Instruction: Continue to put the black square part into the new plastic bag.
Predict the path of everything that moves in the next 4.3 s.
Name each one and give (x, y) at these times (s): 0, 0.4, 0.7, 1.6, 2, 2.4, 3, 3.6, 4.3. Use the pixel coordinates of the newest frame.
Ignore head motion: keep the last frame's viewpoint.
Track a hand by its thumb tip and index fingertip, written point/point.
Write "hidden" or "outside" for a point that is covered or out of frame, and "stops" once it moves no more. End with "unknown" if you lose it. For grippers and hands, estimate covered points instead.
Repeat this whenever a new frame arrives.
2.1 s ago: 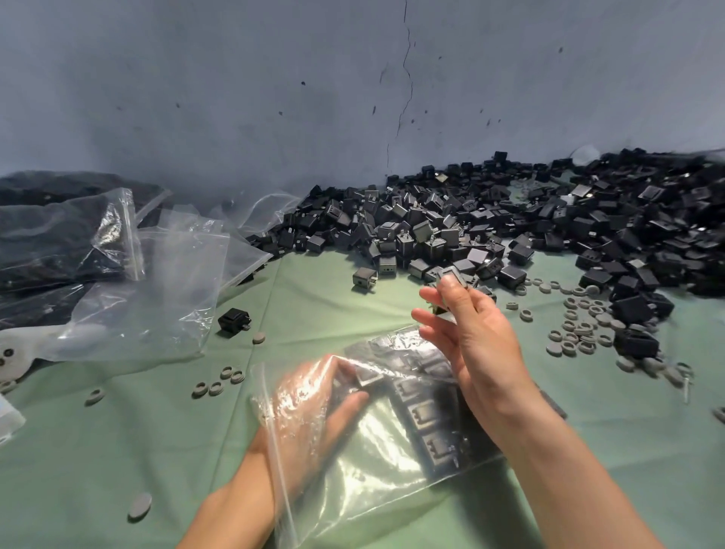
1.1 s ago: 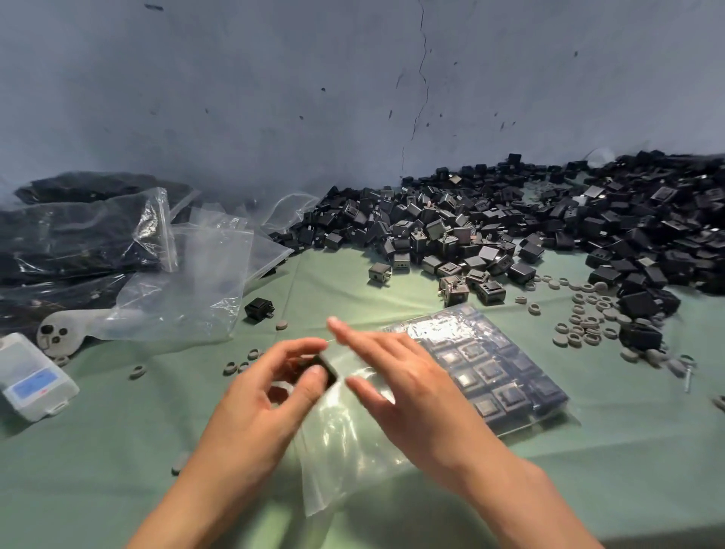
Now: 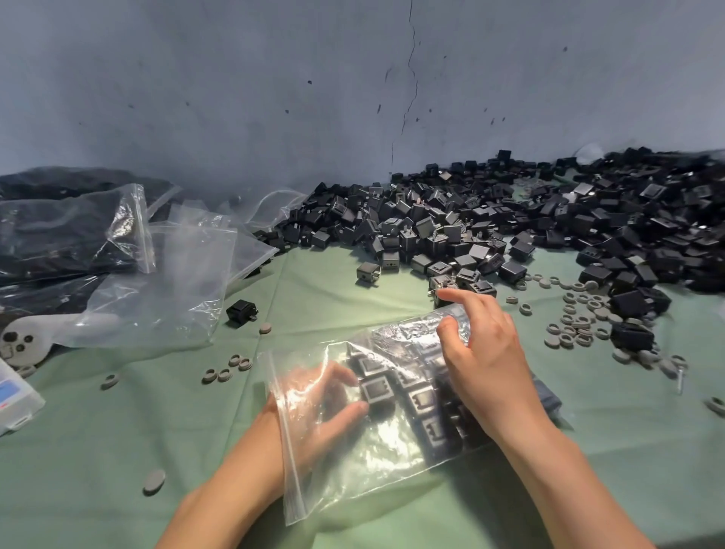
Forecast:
clear zip bag of black parts: (402, 410) (410, 396) (407, 403) stops
black square part: hidden hidden hidden hidden hidden (497, 267) (213, 333) (188, 372) (240, 388)
black square part: hidden hidden hidden hidden hidden hidden (480, 296) (466, 318) (468, 320)
black square part: hidden hidden hidden hidden hidden hidden (493, 322) (479, 343) (474, 349)
left hand: (366, 418)/(357, 395) (308, 391)/(296, 412) (307, 316)/(307, 307) (456, 293)/(443, 269) (426, 264)/(411, 257) (513, 275)/(506, 244) (214, 320)/(203, 297) (161, 353)/(206, 358) (231, 376)/(239, 389)
right hand: (446, 317)/(436, 287) (435, 306)/(421, 288) (437, 285)/(433, 265) (507, 284)/(507, 268) (512, 265)/(508, 241) (497, 263)/(467, 258) (474, 287)/(474, 268) (453, 299)/(455, 283) (455, 286)/(454, 285)

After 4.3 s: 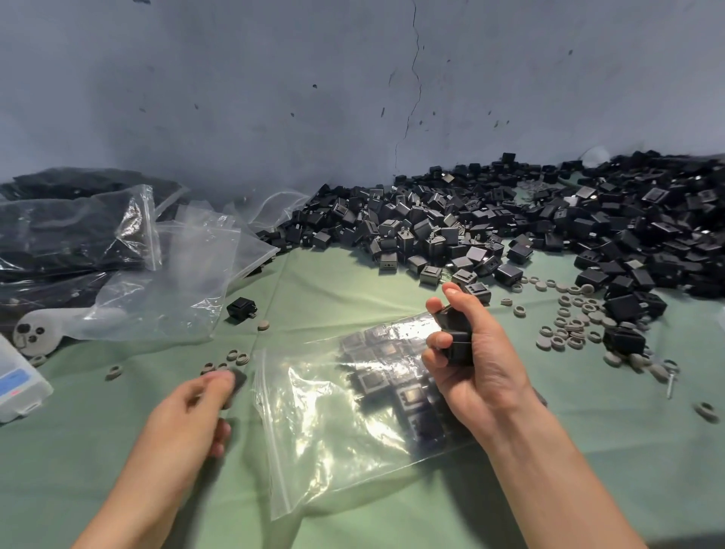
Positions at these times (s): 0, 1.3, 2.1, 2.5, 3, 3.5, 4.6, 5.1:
black square part: (232, 381) (324, 434) (358, 414) (372, 411) (382, 402) stops
black square part: (453, 320) (454, 327) (468, 323) (462, 322) (448, 316) (378, 319) (219, 401) (321, 453)
black square part: (459, 349) (461, 352) (475, 354) (471, 354) (458, 360) (391, 388) (399, 365) (449, 355)
left hand: (225, 370)/(233, 383) (304, 449)/(307, 427) (347, 436)/(352, 400) (360, 437)/(351, 403) (346, 410)/(329, 423) (303, 356)/(303, 337) (226, 404)/(219, 372) (305, 454)/(295, 444)
right hand: (441, 287)/(441, 286) (436, 311)/(441, 296) (459, 325)/(461, 301) (456, 324)/(458, 301) (433, 312)/(440, 291) (357, 335)/(366, 296) (394, 299)/(402, 280) (468, 294)/(455, 286)

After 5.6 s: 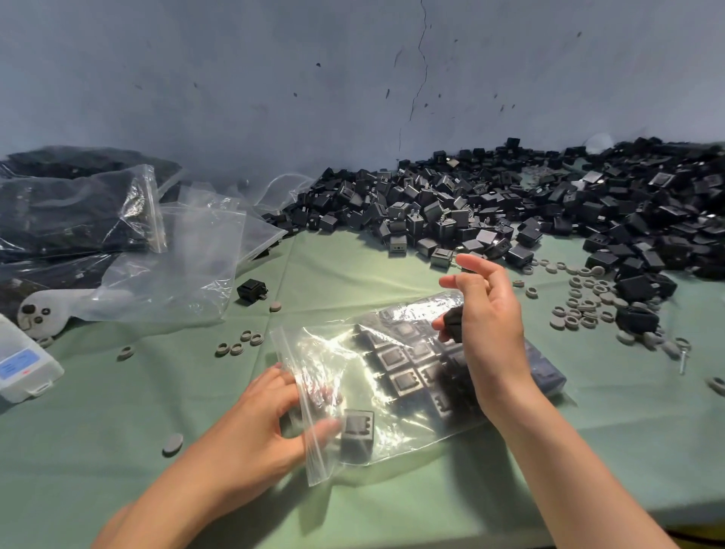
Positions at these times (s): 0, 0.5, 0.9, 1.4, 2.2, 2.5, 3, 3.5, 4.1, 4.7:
black square part: (358, 428) (373, 421) (399, 418) (417, 406) stops
black square part: (454, 324) (428, 302) (431, 294) (452, 289) (479, 268) (487, 263) (489, 266) (488, 268) (476, 268) hidden
black square part: hidden hidden hidden hidden hidden hidden hidden hidden (394, 228) (453, 227)
left hand: (341, 429)/(344, 406) (358, 414)/(374, 401) (383, 425)/(364, 408) (379, 393)/(338, 408) (399, 254)/(395, 199) (405, 250)/(393, 200) (413, 246)/(404, 211) (416, 245)/(403, 213) (400, 213)/(395, 228) (477, 245)/(447, 210)
right hand: (459, 273)/(455, 257) (430, 259)/(425, 243) (433, 252)/(426, 237) (448, 250)/(432, 240) (486, 238)/(478, 240) (494, 235)/(487, 231) (495, 241)/(487, 234) (495, 244)/(488, 235) (480, 244)/(475, 238) (465, 250)/(443, 247)

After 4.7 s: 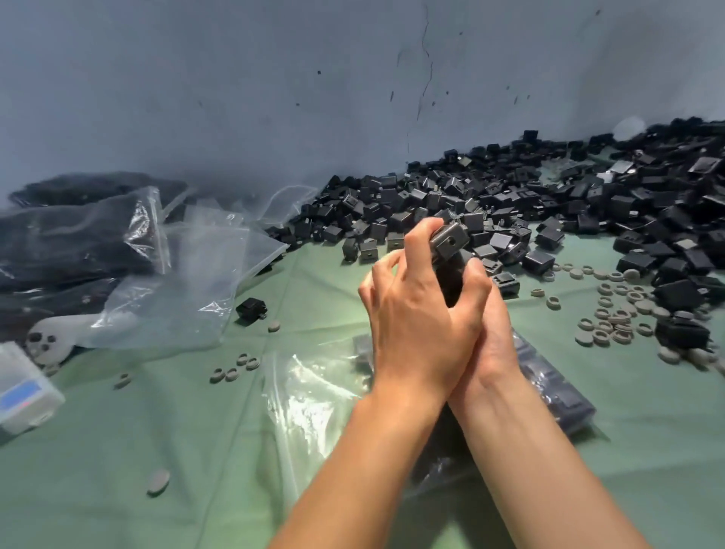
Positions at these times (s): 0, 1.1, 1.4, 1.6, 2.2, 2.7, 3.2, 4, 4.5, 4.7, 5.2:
clear zip bag of black parts: (391, 413) (391, 413) (391, 413) (416, 408) (412, 414) (409, 415) (409, 417) (386, 420) (386, 420) (388, 420) (382, 418)
black square part: hidden (483, 309) (495, 343) (491, 349) (490, 345) (469, 339) (468, 352) (435, 379) (471, 361) (479, 362) (487, 357)
black square part: (449, 239) (236, 403) (278, 414) (299, 420) (306, 410) (324, 354) (331, 353) stops
black square part: hidden hidden hidden hidden (461, 303) (441, 297) (431, 311) (355, 365) (263, 407) (317, 421) (317, 406)
black square part: hidden (476, 275) (488, 301) (486, 304) (483, 302) (460, 294) (454, 304) (416, 320) (453, 305) (460, 305) (468, 299)
black square part: hidden (518, 300) (530, 330) (527, 332) (522, 328) (498, 318) (497, 329) (462, 347) (501, 332) (507, 334) (514, 329)
black square part: hidden hidden hidden hidden hidden (455, 316) (449, 329) (416, 351) (449, 336) (456, 335) (463, 329)
left hand: (476, 260)/(441, 220) (238, 412)/(230, 379) (281, 403)/(270, 358) (280, 431)/(273, 409) (255, 363)/(283, 376) (284, 354)/(317, 354) (270, 369)/(282, 361) (370, 367)/(358, 333) (276, 412)/(271, 403) (285, 416)/(303, 408) (295, 365)/(325, 384)
right hand: (464, 265)/(437, 264) (503, 270)/(469, 253) (514, 303)/(486, 281) (509, 304)/(490, 278) (505, 293)/(490, 271) (483, 289)/(470, 270) (482, 301)/(466, 280) (442, 312)/(429, 292) (479, 303)/(456, 265) (484, 304)/(463, 266) (504, 299)/(474, 258)

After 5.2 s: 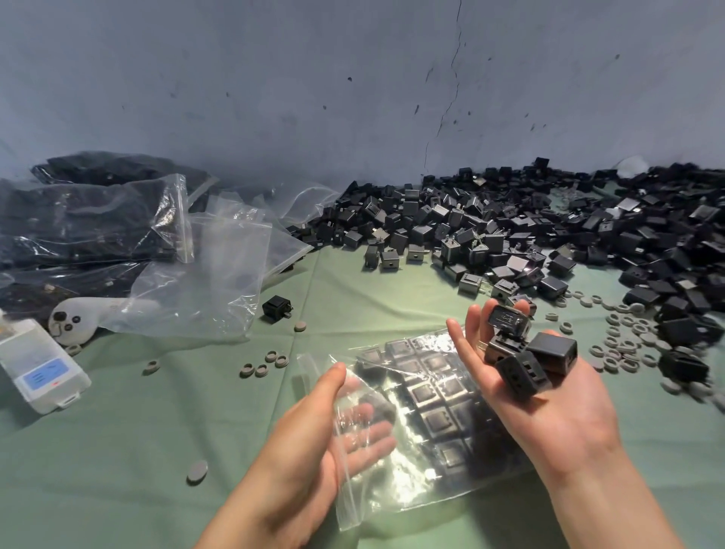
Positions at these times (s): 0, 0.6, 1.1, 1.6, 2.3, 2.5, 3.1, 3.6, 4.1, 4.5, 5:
black square part: (524, 375) (528, 375) (535, 374) (533, 374) (539, 372) (537, 372) (526, 376) (472, 402) (433, 425) (492, 405) (512, 401)
black square part: (362, 408) (379, 383) (380, 383) (380, 383) (376, 385) (377, 378) stops
black square part: (510, 320) (515, 320) (521, 320) (520, 320) (526, 318) (525, 317) (513, 321) (455, 336) (398, 362) (279, 390) (354, 420)
black square part: (553, 352) (560, 353) (566, 352) (566, 352) (572, 351) (571, 351) (559, 353) (505, 367) (458, 385) (529, 379) (549, 375)
black square part: (503, 348) (509, 347) (514, 347) (514, 347) (520, 345) (519, 343) (508, 348) (458, 367) (471, 372) (483, 376) (502, 372)
left hand: (344, 367)/(366, 387) (363, 388)/(371, 380) (367, 396)/(376, 400) (365, 364)/(356, 350) (364, 369)/(361, 357) (367, 371)/(361, 352) (338, 360)/(349, 370) (418, 360)/(418, 333) (418, 350)/(395, 341) (309, 375)/(281, 378) (321, 416)/(331, 430)
right hand: (549, 325)/(515, 283) (560, 324)/(519, 284) (564, 324)/(525, 287) (564, 326)/(528, 286) (569, 325)/(533, 283) (570, 326)/(534, 285) (544, 327)/(528, 297) (493, 335)/(462, 308) (424, 353)/(426, 338) (519, 350)/(504, 335) (530, 346)/(529, 331)

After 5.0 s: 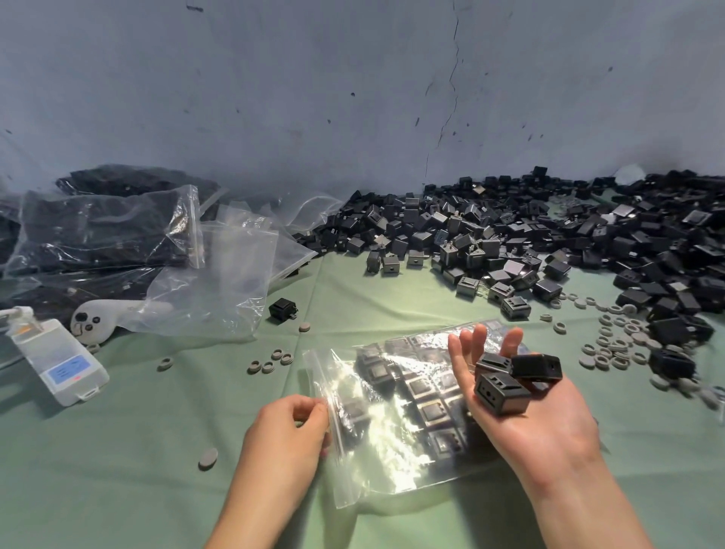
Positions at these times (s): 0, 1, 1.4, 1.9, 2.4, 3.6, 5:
black square part: (502, 393) (498, 388) (493, 390) (457, 403) (284, 399) (379, 437) (398, 421)
black square part: (355, 412) (372, 400) (388, 394) stops
black square part: (536, 368) (531, 363) (528, 364) (487, 365) (523, 373) (540, 376) (526, 366)
black square part: (493, 366) (489, 362) (485, 362) (449, 370) (486, 380) (503, 387) (493, 381)
left hand: (323, 408)/(332, 421) (363, 384)/(365, 384) (333, 379)/(338, 382) (486, 413)/(461, 386) (305, 397)/(291, 387) (360, 402)/(360, 422) (354, 404)/(354, 412)
right hand: (519, 341)/(517, 326) (512, 337)/(510, 322) (511, 339)/(509, 323) (470, 343)/(468, 349) (494, 353)/(509, 350) (509, 359)/(527, 355) (497, 347)/(509, 345)

